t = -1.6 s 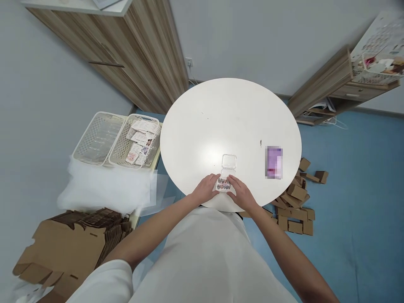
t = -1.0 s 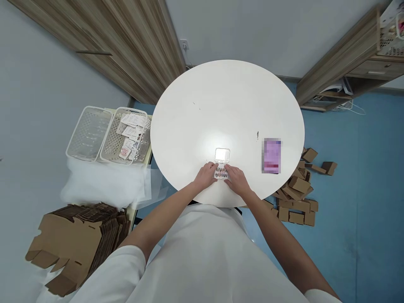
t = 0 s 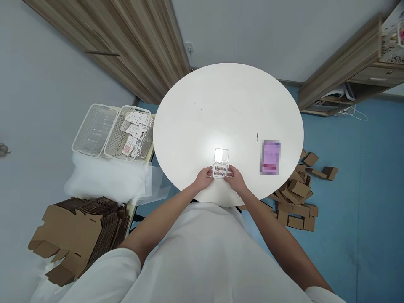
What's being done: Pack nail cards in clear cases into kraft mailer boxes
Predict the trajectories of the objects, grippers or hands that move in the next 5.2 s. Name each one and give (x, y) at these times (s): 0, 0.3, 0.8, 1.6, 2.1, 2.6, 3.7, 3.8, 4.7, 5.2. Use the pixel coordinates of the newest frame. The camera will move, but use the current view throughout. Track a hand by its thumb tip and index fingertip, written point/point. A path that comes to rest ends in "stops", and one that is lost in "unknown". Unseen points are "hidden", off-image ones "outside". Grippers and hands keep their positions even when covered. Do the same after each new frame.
nail card with press-on nails: (220, 171) (218, 174) (212, 181) (196, 196) (193, 197) (191, 193) (193, 183) (197, 182) (189, 170) (167, 155)
clear plastic hinged case: (220, 167) (218, 171) (212, 179) (194, 195) (189, 199) (188, 196) (191, 185) (195, 183) (188, 170) (167, 155)
left hand: (213, 179)/(216, 170) (211, 178)/(213, 170) (202, 185)/(204, 176) (176, 202)/(187, 193) (175, 202)/(185, 193) (169, 195)/(181, 189) (174, 193)/(185, 173) (180, 193)/(188, 171) (185, 181)/(179, 164) (163, 165)/(160, 154)
right hand: (225, 178)/(228, 165) (224, 179)/(226, 168) (224, 181)/(224, 174) (205, 195)/(209, 182) (213, 211)/(207, 191) (192, 208)/(207, 187) (192, 202)/(209, 180) (196, 200)/(213, 177) (192, 182)/(200, 163) (168, 164)/(177, 149)

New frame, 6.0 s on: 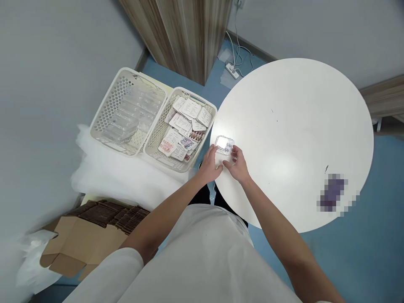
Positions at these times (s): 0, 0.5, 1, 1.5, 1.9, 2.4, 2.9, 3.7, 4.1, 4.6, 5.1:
white foam wrapping sheet: (126, 176) (126, 176) (126, 176) (126, 176) (123, 181) (112, 188) (108, 193) (112, 191) (111, 201) (141, 198) (210, 190)
left hand: (222, 166)/(219, 147) (220, 191)/(213, 174) (186, 219)/(177, 208) (178, 227)/(169, 210) (172, 229)/(166, 213) (152, 220)/(160, 219) (147, 223)/(158, 217) (147, 222)/(158, 213) (154, 232)/(131, 221) (168, 222)/(158, 205) (194, 209)/(177, 190)
right hand: (224, 162)/(233, 146) (223, 179)/(235, 158) (197, 213)/(193, 205) (174, 211)/(166, 208) (163, 206)/(159, 204) (158, 221)/(155, 220) (147, 234)/(150, 225) (150, 223)/(151, 221) (138, 225)/(141, 216) (157, 256)/(168, 230) (284, 263)/(278, 245)

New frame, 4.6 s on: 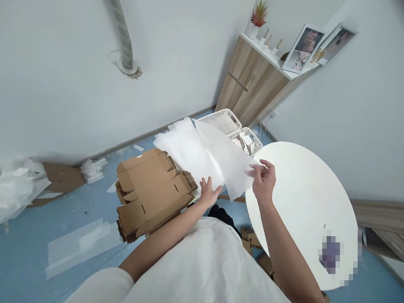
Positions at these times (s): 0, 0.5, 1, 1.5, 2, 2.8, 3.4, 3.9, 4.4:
nail card with press-on nails: (259, 168) (259, 168) (259, 168) (259, 168) (259, 168) (259, 168) (259, 168) (258, 169) (267, 176)
clear plastic hinged case: (259, 168) (259, 168) (259, 168) (259, 168) (259, 168) (259, 168) (259, 168) (259, 168) (267, 176)
white foam wrapping sheet: (226, 157) (254, 179) (283, 208) (289, 220) (289, 222) (286, 210) stops
left hand: (221, 186)/(210, 178) (243, 184)/(229, 173) (277, 201)/(274, 186) (285, 211)/(287, 198) (284, 213)/(285, 200) (273, 230)/(279, 217) (266, 202)/(266, 189) (259, 171)/(255, 163) (265, 178)/(262, 171)
right hand: (259, 167)/(260, 163) (310, 208)/(306, 201) (328, 266)/(321, 256) (307, 276)/(303, 263) (291, 269)/(297, 256) (284, 242)/(289, 231) (282, 215)/(283, 208) (272, 177)/(267, 175) (275, 185)/(271, 181)

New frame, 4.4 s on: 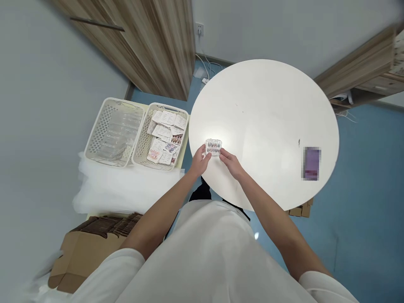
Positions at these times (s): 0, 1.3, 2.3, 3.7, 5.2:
nail card with press-on nails: (213, 147) (263, 186) (258, 190) hidden hidden
clear plastic hinged case: (213, 147) (263, 186) (258, 190) (259, 185) hidden
white foam wrapping sheet: (260, 156) (260, 156) (257, 168) (258, 164) (257, 162)
left hand: (211, 154)/(206, 145) (262, 191)/(257, 182) (242, 197)/(242, 196) (250, 192)/(255, 186) (251, 177)/(251, 174)
right hand: (222, 158)/(221, 149) (271, 199)/(266, 188) (264, 209)/(264, 202) (265, 194)/(262, 190) (267, 180)/(265, 182)

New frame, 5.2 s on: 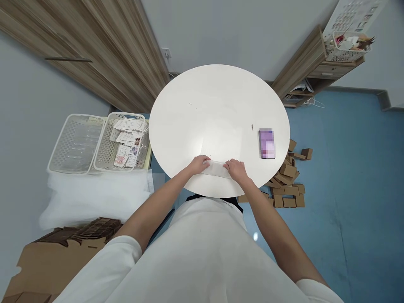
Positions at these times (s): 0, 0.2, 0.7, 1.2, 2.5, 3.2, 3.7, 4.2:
white foam wrapping sheet: (220, 152) (220, 152) (220, 151) (218, 163) (216, 168) (219, 170) (217, 170) (213, 165)
left hand: (209, 164)/(211, 162) (208, 162)/(207, 160) (211, 170)/(218, 166) (213, 182)/(216, 173) (201, 168)/(198, 171) (207, 173)/(204, 163) (215, 190)/(219, 175) (218, 192)/(222, 177)
right hand: (225, 164)/(226, 168) (227, 163)/(225, 164) (230, 174)/(222, 169) (222, 182)/(222, 174) (233, 171)/(233, 172) (233, 176)/(245, 169) (230, 174)/(233, 169) (225, 173)/(219, 171)

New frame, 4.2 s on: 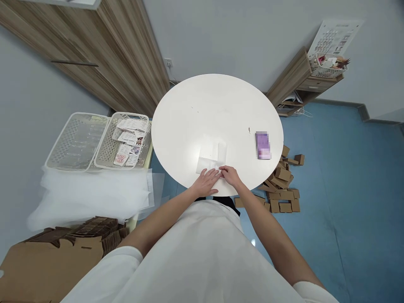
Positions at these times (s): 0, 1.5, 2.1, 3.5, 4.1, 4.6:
left hand: (218, 190)/(222, 175) (212, 182)/(213, 179) (208, 176)/(212, 169) (205, 171)/(203, 169) (204, 175)/(201, 174) (207, 174)/(201, 167)
right hand: (224, 172)/(219, 170) (213, 174)/(213, 170) (217, 179)/(215, 168) (218, 169)/(218, 171) (222, 171)/(222, 172) (219, 175)/(219, 164)

